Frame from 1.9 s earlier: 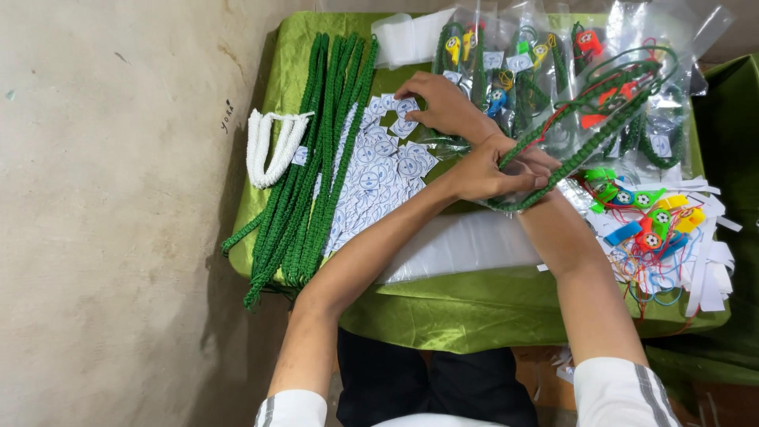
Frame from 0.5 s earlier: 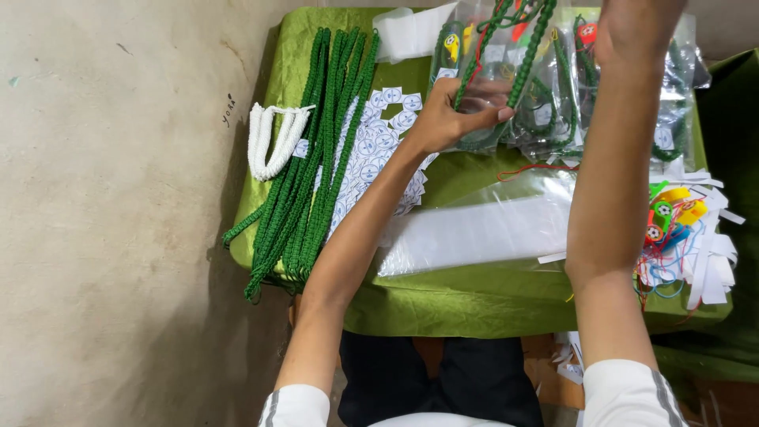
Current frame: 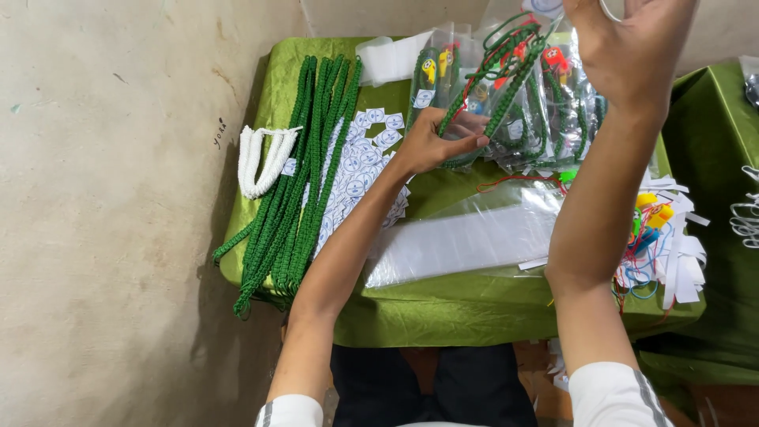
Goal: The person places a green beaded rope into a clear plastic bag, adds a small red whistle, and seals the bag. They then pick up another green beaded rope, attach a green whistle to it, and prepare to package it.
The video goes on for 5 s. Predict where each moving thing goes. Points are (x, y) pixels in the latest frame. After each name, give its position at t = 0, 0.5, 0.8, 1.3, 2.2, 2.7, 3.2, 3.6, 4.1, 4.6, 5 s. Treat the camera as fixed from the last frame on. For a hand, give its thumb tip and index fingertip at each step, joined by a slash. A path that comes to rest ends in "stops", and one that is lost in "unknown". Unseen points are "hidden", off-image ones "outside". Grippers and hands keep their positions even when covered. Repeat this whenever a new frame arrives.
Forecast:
clear plastic bag with green rope and red whistle: (498, 81) hidden hidden hidden hidden hidden hidden (459, 36) (439, 65) (441, 74) (443, 72)
small white paper label with blue logo: hidden (541, 54) (511, 98) (510, 151) (519, 130) (420, 142) (430, 136) (418, 132) (421, 127) stops
left hand: (483, 146)/(486, 124) (485, 151)/(490, 126) (486, 141)/(488, 116) (499, 69)/(506, 39) (487, 5)/(489, 1) (460, 6)/(461, 6) outside outside (428, 55)/(419, 33) (430, 78)/(430, 65) (427, 79)/(415, 76)

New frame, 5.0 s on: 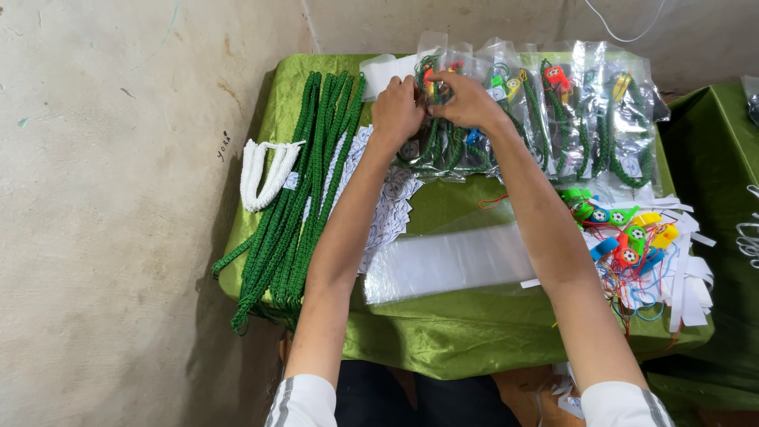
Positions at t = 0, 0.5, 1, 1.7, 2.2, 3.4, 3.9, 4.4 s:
clear plastic bag with green rope and red whistle: (427, 107) (422, 103) (419, 106) (410, 113) (390, 117) stops
small white paper label with blue logo: (408, 148) (412, 146) (411, 148) (403, 152) (385, 154) stops
green braided rope: hidden hidden hidden hidden hidden (476, 100) (579, 294) (610, 339)
left hand: (422, 98)/(411, 95) (418, 94)/(407, 94) (417, 96)/(407, 93) (382, 68)/(380, 75) (305, 112)/(304, 109) (489, 111)/(487, 123) (557, 344)/(519, 336) outside/(524, 416)
right hand: (435, 116)/(431, 79) (427, 106)/(430, 76) (424, 107)/(427, 77) (426, 113)/(427, 84) (432, 94)/(433, 75) outside unknown

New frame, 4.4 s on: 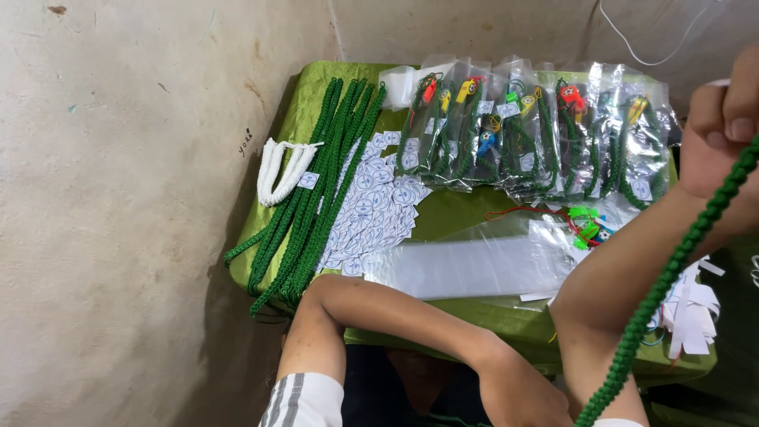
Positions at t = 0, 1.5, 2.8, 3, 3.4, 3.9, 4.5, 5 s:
green braided rope: (629, 350) (457, 225) (404, 308) (404, 305) (405, 300) (408, 295) (412, 286) (415, 283)
left hand: outside/(534, 425) (504, 94)/(523, 121) (494, 203)/(495, 225) (484, 213)/(481, 234) (483, 206)/(481, 233) (486, 213)/(483, 231) (483, 207)/(482, 228) (481, 205)/(475, 231)
right hand: outside (520, 75)/(505, 70) (504, 205)/(502, 207) (494, 213)/(492, 217) (492, 208)/(486, 214) (493, 207)/(486, 215) (497, 204)/(493, 211) (502, 201)/(494, 209)

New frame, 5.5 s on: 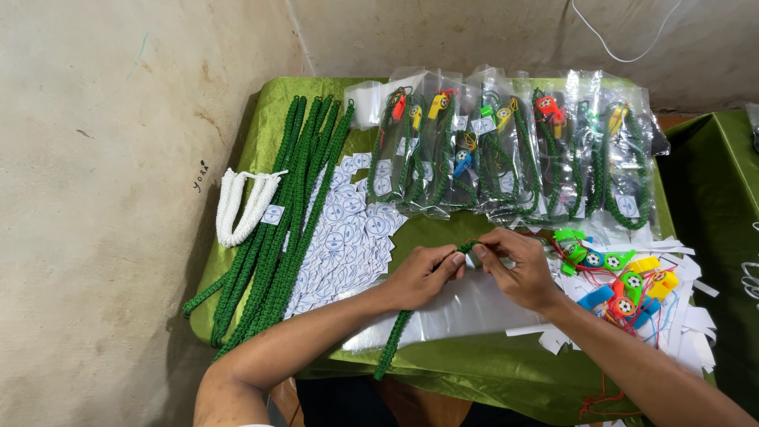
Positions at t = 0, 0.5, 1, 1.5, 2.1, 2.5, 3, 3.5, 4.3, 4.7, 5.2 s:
green braided rope: (393, 340) (396, 342) (396, 341) (410, 333) (420, 329) (424, 326) (428, 321) (433, 319) (437, 314) (439, 309) (442, 309)
left hand: (461, 252)/(456, 277) (466, 252)/(460, 281) (466, 258)/(453, 289) (462, 256)/(463, 282) (472, 265)/(468, 287) (473, 268)/(466, 292) (471, 270)/(467, 292) (478, 278)/(479, 293) (476, 276)/(461, 299) (470, 271)/(469, 296) (476, 281)/(464, 299)
right hand: (478, 243)/(474, 250) (484, 242)/(479, 252) (477, 248)/(469, 249) (490, 238)/(482, 250) (482, 248)/(478, 256) (472, 255)/(472, 264) (485, 246)/(480, 258) (479, 249)/(479, 265) (479, 250)/(479, 268) (468, 258)/(472, 270) (474, 252)/(479, 270)

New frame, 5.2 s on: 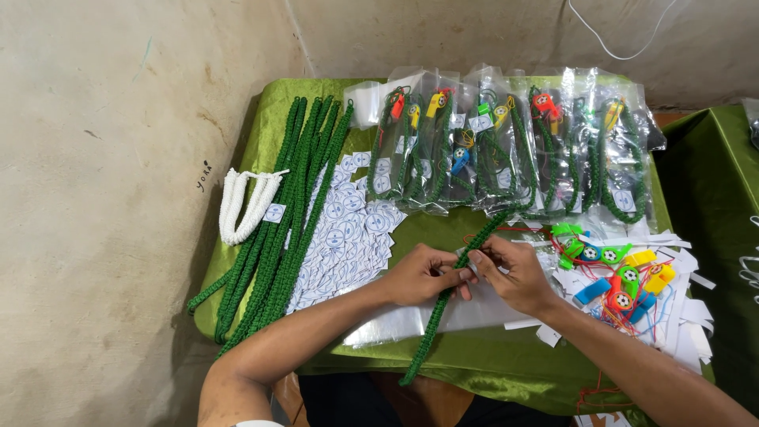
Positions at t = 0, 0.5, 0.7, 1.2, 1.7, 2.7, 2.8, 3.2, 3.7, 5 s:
green braided rope: (440, 305) (443, 303) (445, 299) (448, 297) (453, 293) (457, 288) (455, 288) (458, 284) (460, 282) (462, 279)
left hand: (473, 276)/(461, 295) (473, 278)/(447, 298) (472, 274)/(448, 297) (466, 275)/(450, 293) (471, 274)/(453, 294) (469, 282)/(453, 296) (469, 277)/(453, 296) (468, 291)/(455, 295) (466, 294)/(454, 296) (468, 284)/(456, 292)

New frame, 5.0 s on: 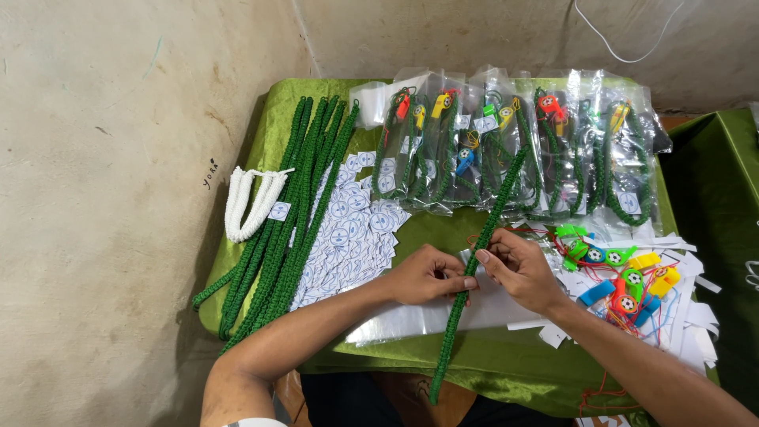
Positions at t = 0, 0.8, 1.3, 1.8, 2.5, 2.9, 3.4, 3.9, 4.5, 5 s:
green braided rope: (467, 280) (468, 279) (469, 278) (469, 277) (469, 278) (469, 274) (472, 274) (471, 274) (472, 270) (477, 267)
left hand: (473, 285)/(461, 293) (473, 281)/(458, 294) (472, 282)/(459, 290) (471, 285)/(457, 289) (469, 291)/(458, 290) (469, 287)/(457, 291) (469, 295)/(457, 294) (469, 292)/(456, 294) (464, 288)/(460, 288) (458, 277)/(460, 272)
right hand: (481, 252)/(482, 259) (482, 248)/(480, 249) (490, 239)/(491, 243) (481, 247)/(484, 261) (480, 250)/(486, 263) (476, 255)/(480, 267) (483, 246)/(489, 261) stops

